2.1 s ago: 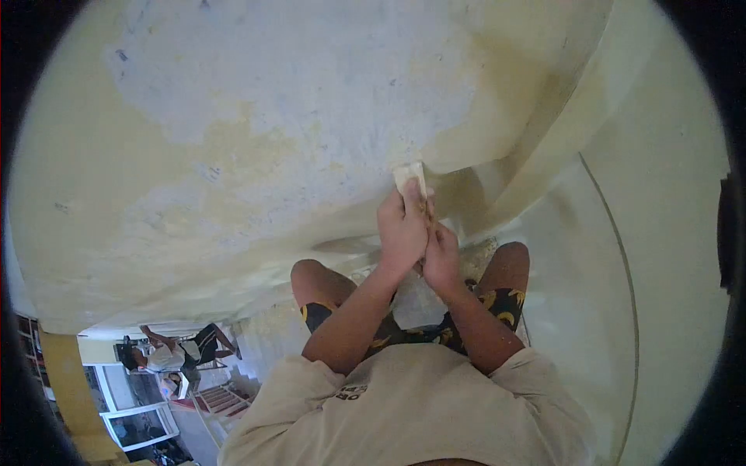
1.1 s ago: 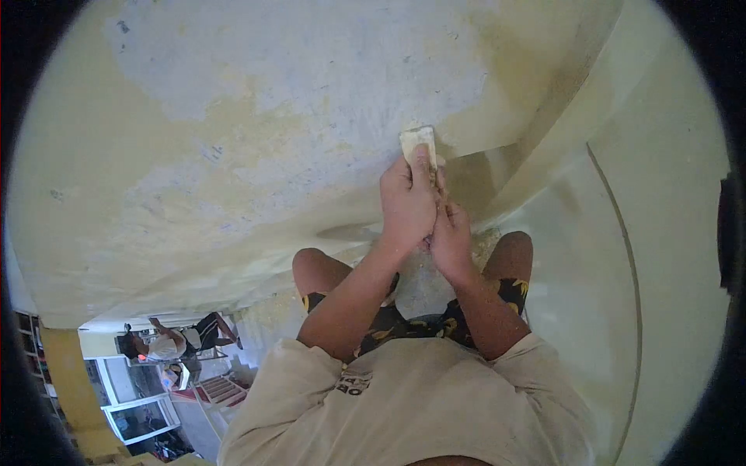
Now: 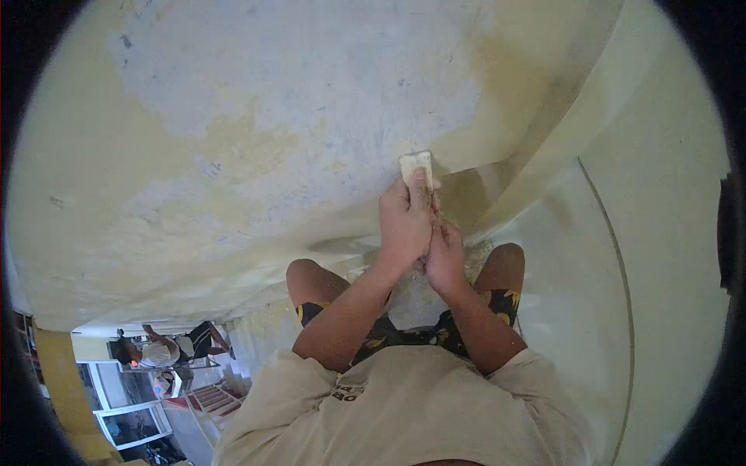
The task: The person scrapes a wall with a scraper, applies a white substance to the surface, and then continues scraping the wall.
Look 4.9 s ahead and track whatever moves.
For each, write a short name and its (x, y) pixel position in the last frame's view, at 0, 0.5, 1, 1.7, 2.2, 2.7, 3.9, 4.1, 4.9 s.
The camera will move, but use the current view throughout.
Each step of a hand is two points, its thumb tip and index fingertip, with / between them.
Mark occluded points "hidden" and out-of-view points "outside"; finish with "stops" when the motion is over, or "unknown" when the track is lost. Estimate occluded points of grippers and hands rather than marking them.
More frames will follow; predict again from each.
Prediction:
paint-covered scraper: (420, 185) (414, 160) (434, 176) (433, 161) (426, 169) (435, 162) (421, 144) (415, 165) (411, 163)
left hand: (419, 164)/(430, 181) (414, 147)/(431, 176) (433, 151)/(438, 175) (432, 141)/(443, 167) (428, 146)/(436, 171) (434, 147)/(441, 172) (417, 131)/(425, 153) (415, 143)/(424, 160) (410, 147)/(421, 166)
right hand: (428, 207)/(410, 215) (424, 198)/(406, 214) (445, 195)/(423, 205) (440, 191)/(420, 198) (438, 188)/(416, 201) (441, 191)/(419, 208) (427, 171)/(406, 184) (423, 181)/(406, 191) (417, 181)/(403, 198)

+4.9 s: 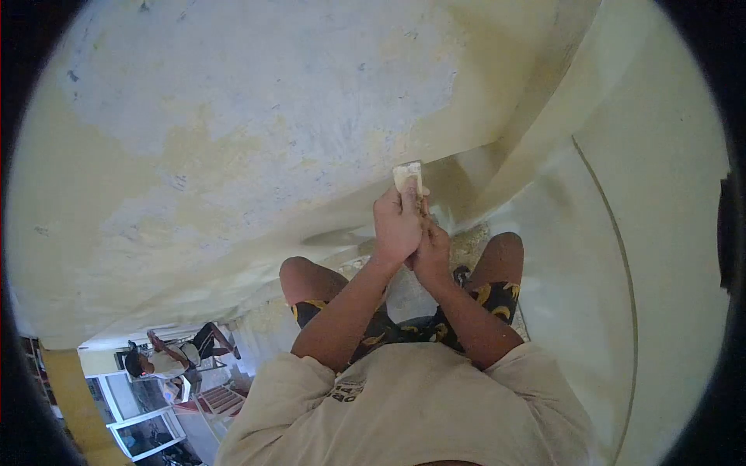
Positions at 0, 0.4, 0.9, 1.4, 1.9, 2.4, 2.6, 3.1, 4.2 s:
paint-covered scraper: (413, 195) (416, 192) (414, 180) (402, 185) (403, 171) (411, 152) (410, 167) (410, 145) (406, 136)
left hand: (411, 180)/(423, 196) (415, 180)/(425, 196) (412, 169)/(422, 183) (401, 169)/(409, 184) (400, 155)/(409, 169) (409, 141)/(415, 157) (409, 144)/(416, 162) (408, 134)/(417, 151) (404, 124)/(413, 141)
right hand: (420, 215)/(405, 230) (424, 211)/(406, 225) (421, 202)/(405, 215) (411, 196)/(394, 211) (409, 189)/(394, 200) (420, 175)/(401, 182) (418, 178)/(402, 185) (415, 174)/(402, 188) (415, 155)/(395, 164)

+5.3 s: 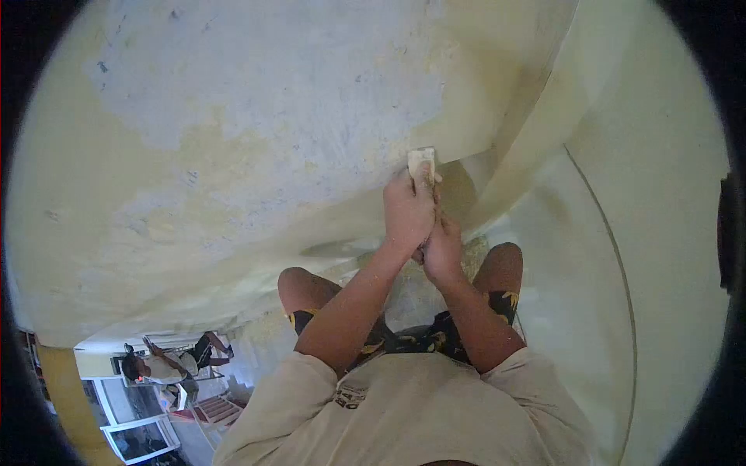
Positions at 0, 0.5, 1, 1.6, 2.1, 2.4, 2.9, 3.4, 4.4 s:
paint-covered scraper: (424, 182) (424, 175) (424, 165) (396, 204) (383, 203) (378, 189) (427, 208) (439, 213) (418, 172)
left hand: (426, 157)/(430, 177) (425, 154)/(429, 173) (422, 151)/(430, 170) (396, 188)/(404, 206) (380, 190)/(389, 205) (375, 181)/(384, 191) (399, 228)/(417, 209) unknown
right hand: (435, 194)/(414, 205) (433, 194)/(412, 211) (434, 188)/(413, 202) (404, 220)/(388, 235) (391, 221)/(379, 236) (386, 209)/(377, 216) (433, 230)/(428, 223) (430, 251)/(446, 225) (411, 198)/(422, 180)

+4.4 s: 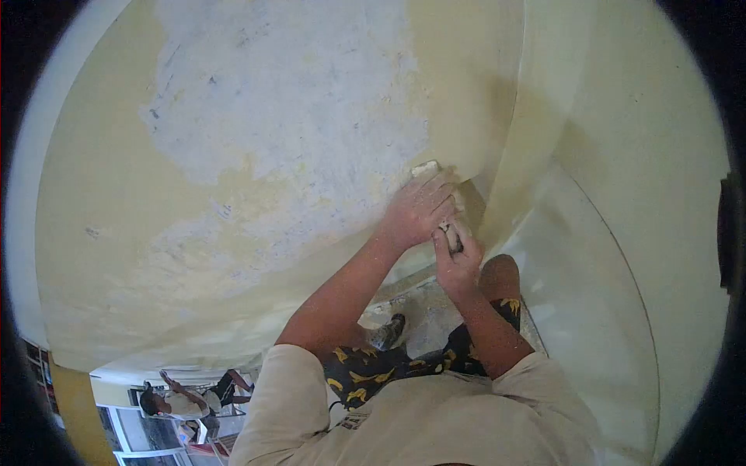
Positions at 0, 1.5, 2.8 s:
left hand: (453, 213)/(452, 200) (451, 209)/(450, 199) (457, 224)/(462, 213)
right hand: (436, 231)/(445, 214) (438, 231)/(446, 216) (446, 242)/(451, 231)

